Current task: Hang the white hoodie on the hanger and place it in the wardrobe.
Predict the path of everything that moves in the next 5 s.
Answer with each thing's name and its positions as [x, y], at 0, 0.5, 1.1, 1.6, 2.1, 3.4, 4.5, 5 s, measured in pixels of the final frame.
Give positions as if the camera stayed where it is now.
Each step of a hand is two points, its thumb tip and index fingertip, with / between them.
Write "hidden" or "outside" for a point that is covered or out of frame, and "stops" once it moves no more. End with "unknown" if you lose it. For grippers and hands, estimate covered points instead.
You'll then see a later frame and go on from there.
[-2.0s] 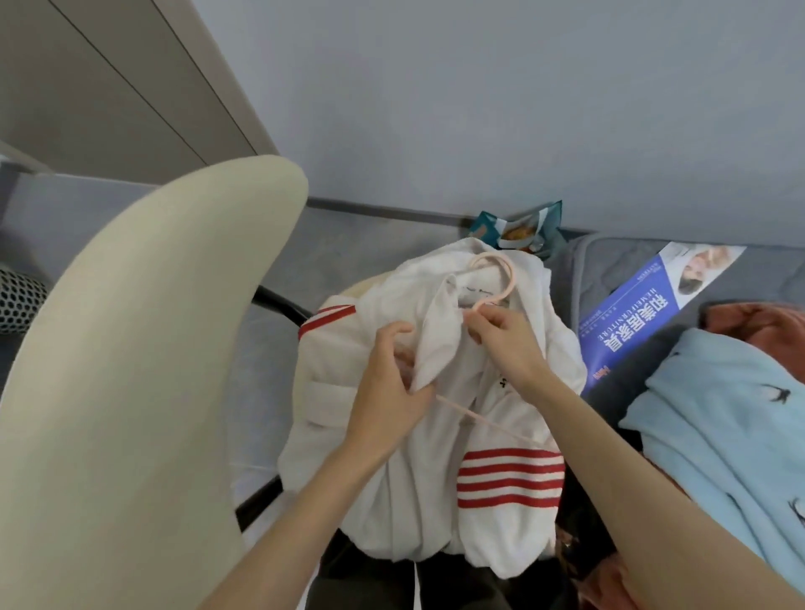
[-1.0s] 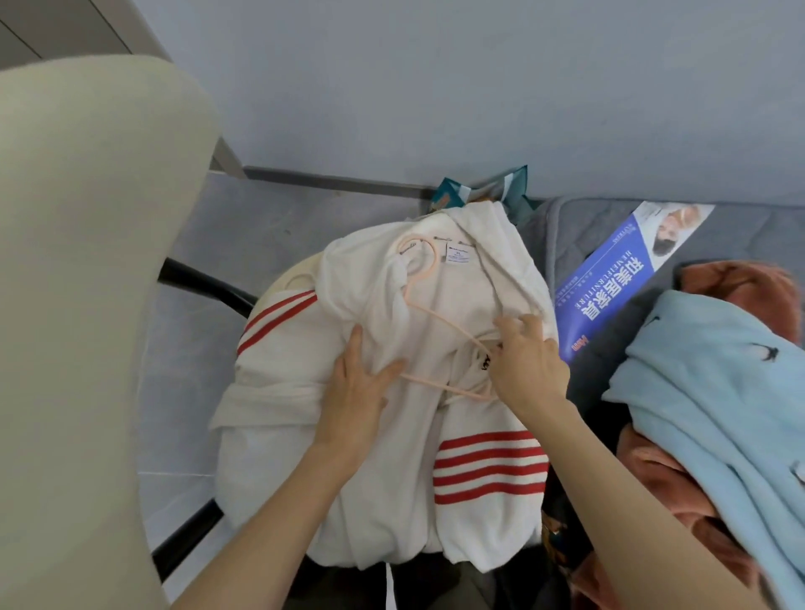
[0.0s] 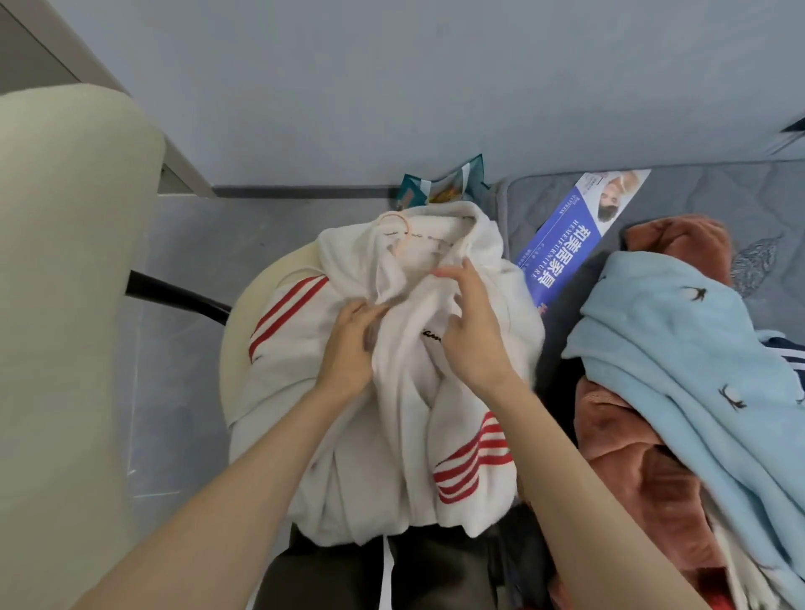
white hoodie with red stripes: [396, 371] [392, 376] [416, 397] [400, 403] [402, 445] [407, 481] [396, 432] [402, 491]
left hand: [384, 337]/[386, 303] [285, 408]/[272, 370] [423, 442]/[414, 408] [331, 531]/[333, 466] [372, 551]/[368, 532] outside/[396, 589] [362, 558]/[366, 532] [444, 569]/[438, 538]
right hand: [443, 323]/[429, 282] [371, 447]/[395, 404] [447, 440]/[432, 443] [396, 436]/[385, 463] [386, 479]/[388, 504] [370, 537]/[347, 491] [433, 491]/[438, 491] [432, 463]/[453, 482]

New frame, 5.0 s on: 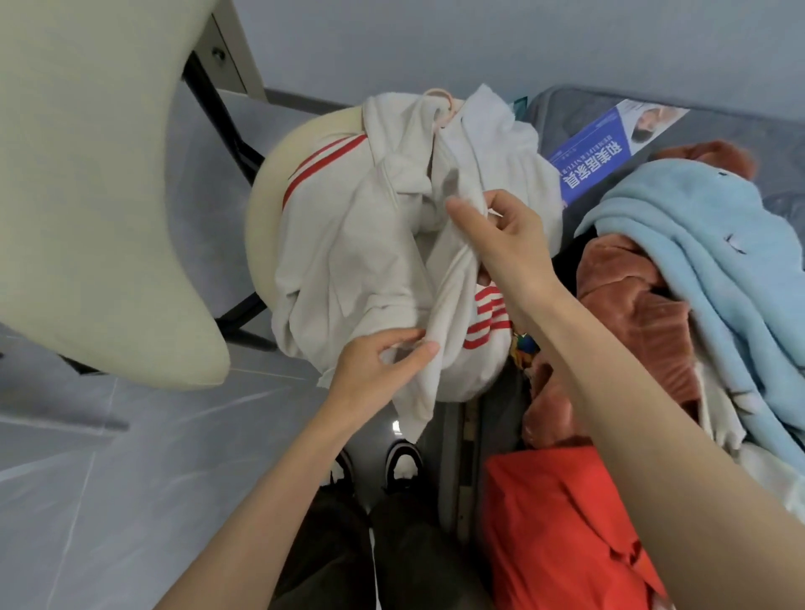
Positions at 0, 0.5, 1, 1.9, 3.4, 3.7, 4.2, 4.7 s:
white hoodie with red stripes: [415, 245] [422, 238] [418, 241] [431, 252] [419, 262] [418, 264] [418, 261] [416, 258]
left hand: [435, 344]/[434, 327] [431, 332]/[411, 330] [434, 344]/[426, 350] [423, 333]/[421, 331] [393, 400]/[375, 404] [393, 403]/[375, 407] [385, 428]/[363, 435] [382, 434]/[381, 441]
right hand: [452, 200]/[467, 221] [419, 303]/[417, 290] [458, 236]/[449, 239] [435, 388]/[433, 389] [412, 416]/[402, 402] [410, 418]/[399, 403] [405, 423]/[395, 412] [399, 425]/[388, 416]

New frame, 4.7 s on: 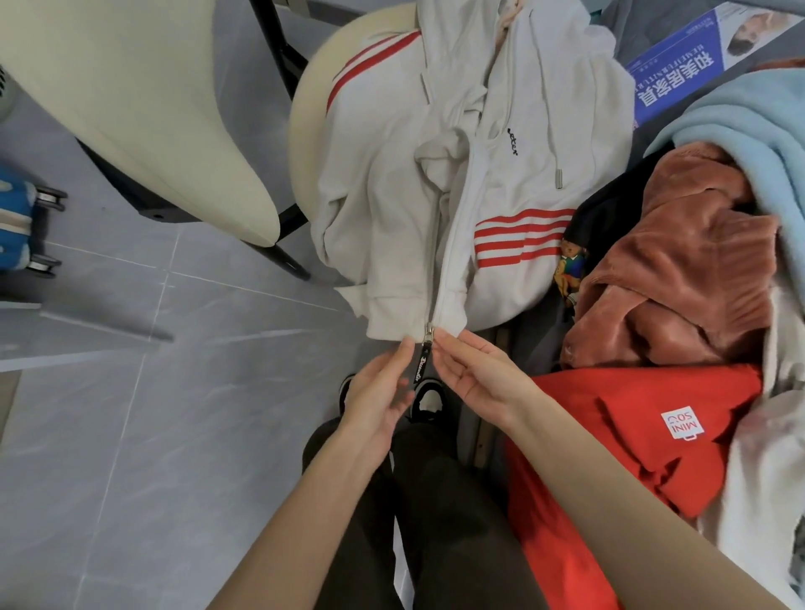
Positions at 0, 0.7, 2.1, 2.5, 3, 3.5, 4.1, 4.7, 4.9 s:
white hoodie with red stripes: [468, 157] [463, 165] [430, 184] [423, 193] [414, 204] [407, 205] [440, 154] [469, 112] [473, 118]
left hand: [417, 340]/[414, 349] [415, 349]/[401, 366] [336, 335]/[346, 340] [353, 352]/[352, 376] [320, 378]/[314, 403] [358, 369]/[325, 338] [349, 303]/[343, 292] [414, 233]/[403, 255] [414, 245]/[409, 254]
right hand: [435, 333]/[423, 326] [428, 357]/[424, 355] [365, 342]/[381, 381] [364, 358]/[378, 355] [376, 320]/[381, 329] [368, 317]/[366, 330] [425, 167]/[421, 176] [505, 52]/[501, 68] outside/[537, 4]

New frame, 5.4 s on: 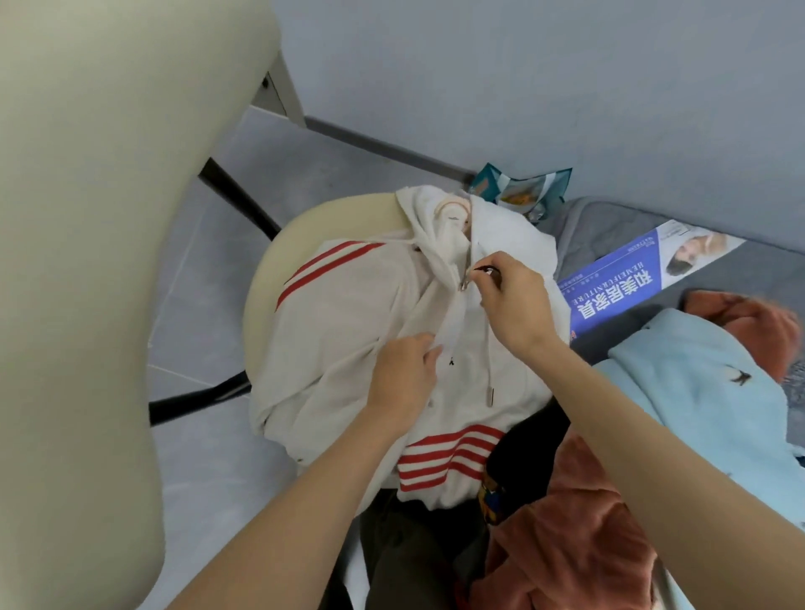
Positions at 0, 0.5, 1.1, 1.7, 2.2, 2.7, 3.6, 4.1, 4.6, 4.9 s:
white hoodie with red stripes: [415, 346] [424, 334] [418, 333] [341, 471] outside hidden hidden hidden hidden hidden
pink plastic hanger: [458, 216] [458, 216] [456, 242] [400, 333] outside hidden hidden hidden hidden hidden
left hand: [435, 340]/[426, 366] [438, 257]/[434, 277] [425, 247]/[414, 234] [329, 289]/[293, 257] outside unknown
right hand: [477, 268]/[474, 272] [495, 265]/[491, 257] [463, 264]/[469, 277] [393, 377]/[442, 416] unknown

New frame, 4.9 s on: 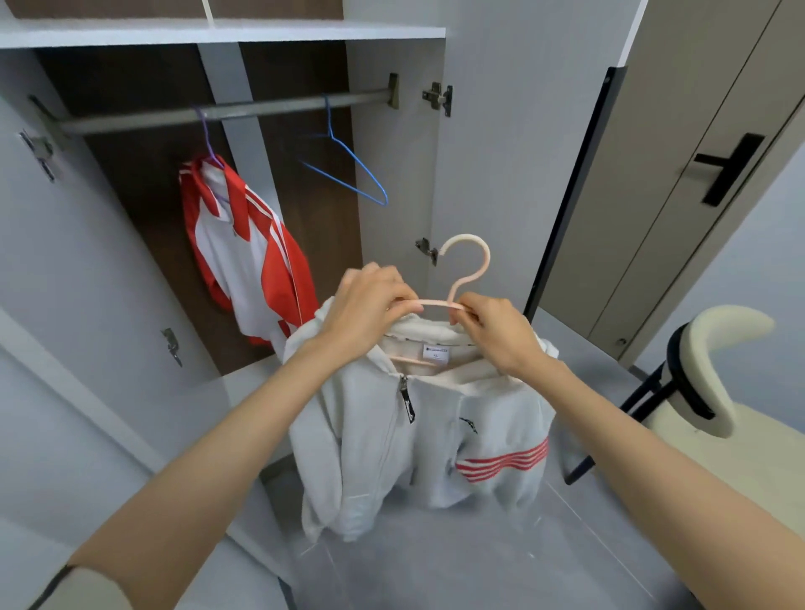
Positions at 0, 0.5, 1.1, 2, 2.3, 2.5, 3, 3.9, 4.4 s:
white hoodie with red stripes: [409, 421] [417, 406] [458, 431] [453, 421] [439, 429] [424, 427] [444, 399] [376, 273] [316, 235]
pink plastic hanger: [449, 304] [439, 298] [488, 298] [485, 314] [470, 307] [458, 301] [437, 257] [351, 165] [288, 128]
red and white jacket on purple hanger: [247, 255] [247, 255] [247, 255] [247, 255] [247, 255] [247, 255] [247, 255] [276, 249] [261, 238]
left hand: [423, 302]/[418, 303] [351, 289]/[347, 274] [339, 341]/[341, 342] [418, 294]/[409, 303] [376, 296]/[373, 308] [347, 289]/[346, 298] [353, 287]/[352, 268] [282, 194]/[255, 174] [259, 179]/[219, 144]
right hand: [458, 309]/[459, 324] [433, 299]/[433, 304] [480, 294]/[478, 297] [467, 307]/[483, 338] [455, 299]/[468, 330] [444, 291]/[461, 321] [424, 250]/[433, 276] [353, 175]/[343, 177] [289, 133]/[281, 137]

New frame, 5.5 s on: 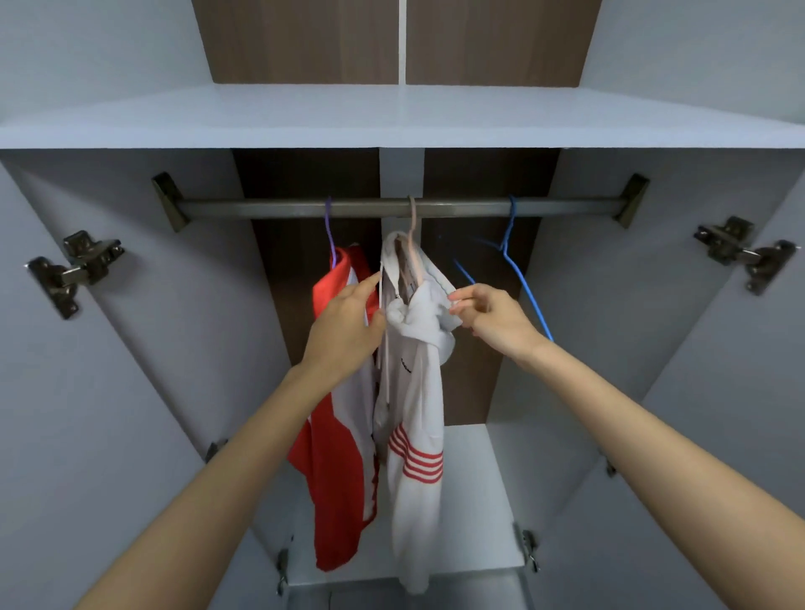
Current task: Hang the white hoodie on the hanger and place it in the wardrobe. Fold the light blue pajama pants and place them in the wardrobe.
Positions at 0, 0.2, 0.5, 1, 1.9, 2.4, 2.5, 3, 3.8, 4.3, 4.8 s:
left hand: [379, 307]/[377, 266] [406, 356]/[404, 317] [453, 465]/[458, 415] outside unknown
right hand: [460, 305]/[448, 300] [492, 373]/[477, 365] [557, 499]/[535, 479] outside unknown

